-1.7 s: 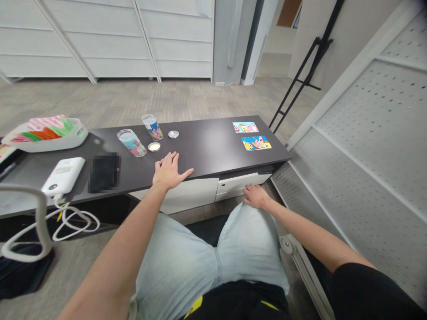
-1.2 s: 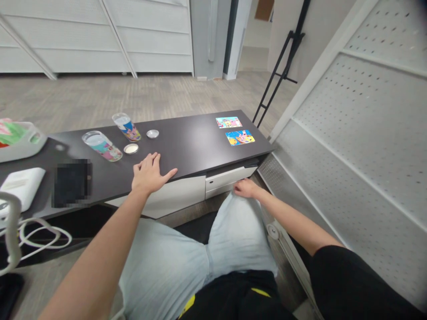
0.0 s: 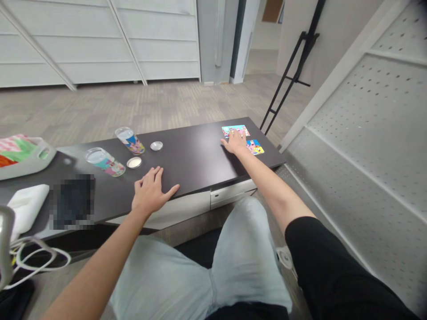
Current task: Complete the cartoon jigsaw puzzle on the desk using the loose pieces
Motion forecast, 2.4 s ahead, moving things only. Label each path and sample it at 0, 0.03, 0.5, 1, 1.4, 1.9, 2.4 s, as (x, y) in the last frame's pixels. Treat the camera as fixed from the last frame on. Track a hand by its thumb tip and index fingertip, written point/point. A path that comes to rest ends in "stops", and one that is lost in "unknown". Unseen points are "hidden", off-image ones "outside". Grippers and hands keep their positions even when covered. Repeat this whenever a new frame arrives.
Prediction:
light blue cartoon jigsaw puzzle: (236, 131) (235, 130) (208, 147) (196, 156) (181, 168) (185, 168) (182, 170)
left hand: (175, 184)/(165, 167) (176, 184)/(165, 167) (176, 184)/(164, 169) (178, 184)/(165, 169) (179, 184)/(164, 168) (189, 181)/(169, 164) (188, 185)/(167, 164)
right hand: (222, 139)/(231, 132) (220, 139)/(230, 132) (193, 164)/(198, 152) (207, 164)/(209, 154) (196, 178)/(195, 165) (194, 175)/(198, 157) (193, 171)/(199, 155)

